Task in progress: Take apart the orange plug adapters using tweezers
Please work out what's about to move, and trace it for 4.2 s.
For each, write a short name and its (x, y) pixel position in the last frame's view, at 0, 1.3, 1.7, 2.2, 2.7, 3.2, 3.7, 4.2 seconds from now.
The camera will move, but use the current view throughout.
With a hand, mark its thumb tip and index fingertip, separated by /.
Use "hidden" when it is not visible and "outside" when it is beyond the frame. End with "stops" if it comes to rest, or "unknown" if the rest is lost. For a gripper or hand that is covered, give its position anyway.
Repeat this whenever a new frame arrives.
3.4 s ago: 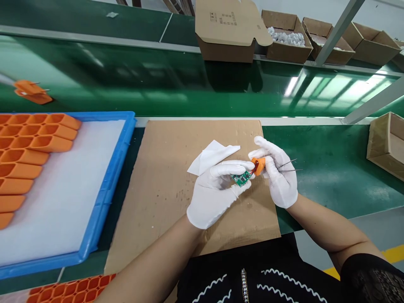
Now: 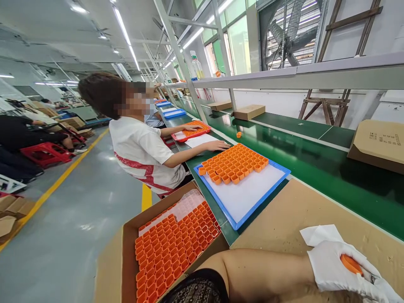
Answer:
orange two-pin plug cap with wired circuit board: hidden (397, 300) outside outside outside outside outside outside
orange adapter shell: (351, 264) (352, 253) (358, 256) (373, 271) (368, 274) (369, 279) (368, 284) (375, 293)
left hand: outside/(383, 284) (369, 278)/(368, 246) (382, 284)/(360, 248) (380, 280)/(391, 269) (373, 299)/(377, 272) outside/(389, 285) outside/(393, 294) outside/(403, 302)

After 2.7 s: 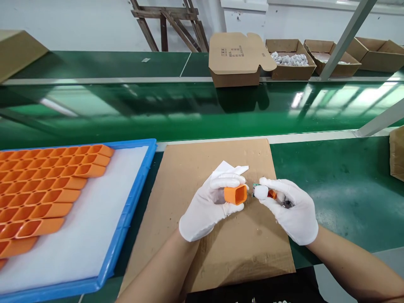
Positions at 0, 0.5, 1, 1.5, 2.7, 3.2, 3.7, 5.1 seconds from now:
orange two-pin plug cap with wired circuit board: (267, 193) (263, 199) (262, 200) (263, 203) (271, 230) (272, 232) (262, 227) (261, 205)
orange adapter shell: (235, 194) (239, 196) (240, 199) (244, 202) (248, 215) (252, 215) (250, 212) (243, 200)
metal tweezers: (286, 203) (282, 209) (276, 214) (272, 218) (275, 202) (280, 203) (264, 202) (274, 192)
left hand: (243, 208)/(239, 188) (249, 208)/(249, 188) (250, 210)/(252, 192) (253, 211)/(256, 193) (261, 231)/(264, 207) (264, 229)/(267, 206) (265, 218)/(263, 196) (248, 211)/(251, 194)
right hand: (262, 195)/(259, 183) (262, 201)/(256, 185) (261, 204)/(255, 185) (262, 203)/(252, 190) (252, 222)/(251, 219) (258, 219)/(255, 217) (245, 219)/(250, 215) (258, 190)/(256, 195)

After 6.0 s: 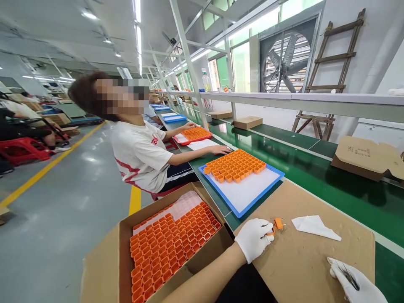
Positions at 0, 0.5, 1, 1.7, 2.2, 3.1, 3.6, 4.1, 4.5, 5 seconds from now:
orange two-pin plug cap with wired circuit board: (278, 224) (270, 217) (289, 203) (321, 233) (350, 260) (330, 276) (334, 276) stops
orange adapter shell: (270, 231) (267, 231) (284, 215) (312, 233) (334, 247) (324, 254) (328, 255) stops
metal tweezers: hidden hidden (349, 277) (349, 274) (381, 266) (355, 265) (351, 266) stops
left hand: (272, 235)/(270, 239) (269, 233)/(273, 231) (277, 202)/(291, 215) unknown

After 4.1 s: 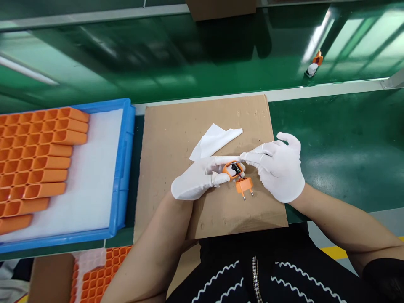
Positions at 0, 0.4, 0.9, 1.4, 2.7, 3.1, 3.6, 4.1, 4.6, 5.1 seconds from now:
orange two-pin plug cap with wired circuit board: (244, 184) (244, 185) (244, 186) (244, 186) (245, 185) (248, 203) (244, 206) (263, 186) (232, 148) (237, 150)
orange adapter shell: (233, 171) (233, 170) (232, 171) (233, 172) (233, 170) (241, 186) (240, 188) (244, 181) (219, 158) (223, 162)
metal tweezers: (255, 157) (254, 157) (254, 160) (254, 158) (254, 154) (265, 172) (267, 170) (280, 141) (245, 166) (241, 170)
left hand: (237, 179)/(249, 163) (236, 178)/(247, 166) (237, 179)/(247, 165) (234, 180)/(245, 164) (233, 181)/(244, 164) (237, 195)/(242, 192) (235, 195)/(247, 192) (246, 192)/(250, 175) (224, 162)/(220, 153) (226, 163)/(223, 159)
right hand: (262, 159)/(241, 158) (260, 158)/(239, 158) (257, 160)/(236, 164) (260, 159)/(239, 159) (253, 151)/(243, 153) (236, 174)/(236, 171) (236, 171)/(237, 168) (256, 140)/(251, 137) (248, 164)/(239, 162) (247, 168)/(237, 164)

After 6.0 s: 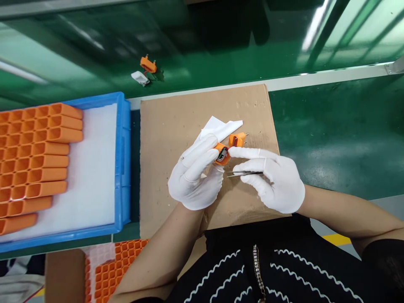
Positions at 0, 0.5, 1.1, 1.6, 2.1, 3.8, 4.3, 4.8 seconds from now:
orange two-pin plug cap with wired circuit board: (237, 141) (236, 140) (247, 151) (249, 151) (242, 142) hidden (247, 148) (245, 145)
orange adapter shell: (222, 154) (222, 153) (229, 157) (231, 158) (223, 148) hidden (238, 160) (236, 157)
metal tweezers: (246, 173) (235, 203) (281, 164) (280, 162) (297, 136) (258, 174) (272, 150) (267, 153)
left hand: (227, 155)/(221, 151) (225, 158)/(217, 148) (231, 159)/(227, 147) (232, 161)/(232, 147) (231, 158)/(222, 140) unknown
right hand: (241, 175)/(230, 173) (232, 198)/(226, 200) (263, 171)/(261, 167) (260, 170)/(260, 167) (308, 122)/(303, 128) (259, 142)/(260, 167) (261, 122)/(268, 136) (256, 120)/(263, 139)

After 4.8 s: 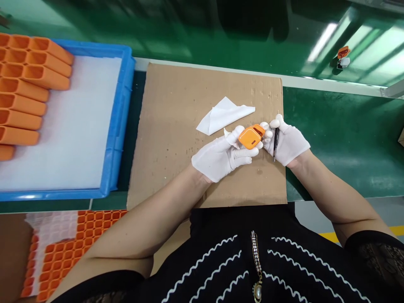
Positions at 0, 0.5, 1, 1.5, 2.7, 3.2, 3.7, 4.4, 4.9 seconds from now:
orange two-pin plug cap with wired circuit board: (259, 130) (259, 130) (265, 132) (282, 132) (288, 139) (283, 134) (287, 140) (284, 137) (284, 136)
orange adapter shell: (249, 138) (250, 137) (268, 144) (284, 143) (285, 152) (279, 143) (289, 155) (283, 148) (279, 146)
metal tweezers: (276, 141) (276, 141) (304, 116) (295, 109) (297, 105) (323, 100) (321, 100) (307, 104) (298, 105)
left hand: (247, 123)/(259, 134) (243, 126)/(257, 134) (266, 136)/(268, 141) (288, 139)/(286, 142) (289, 140)/(285, 149) (274, 134)/(280, 142) (289, 148)/(289, 157) (274, 140)/(285, 147) (275, 136)/(281, 145)
right hand: (273, 108)/(275, 127) (277, 107)/(275, 126) (307, 108)/(286, 120) (291, 106)/(283, 113) (295, 96)/(285, 113) (321, 92)/(302, 107) (324, 92)/(305, 104) (306, 95)/(295, 109) (295, 98)/(286, 113)

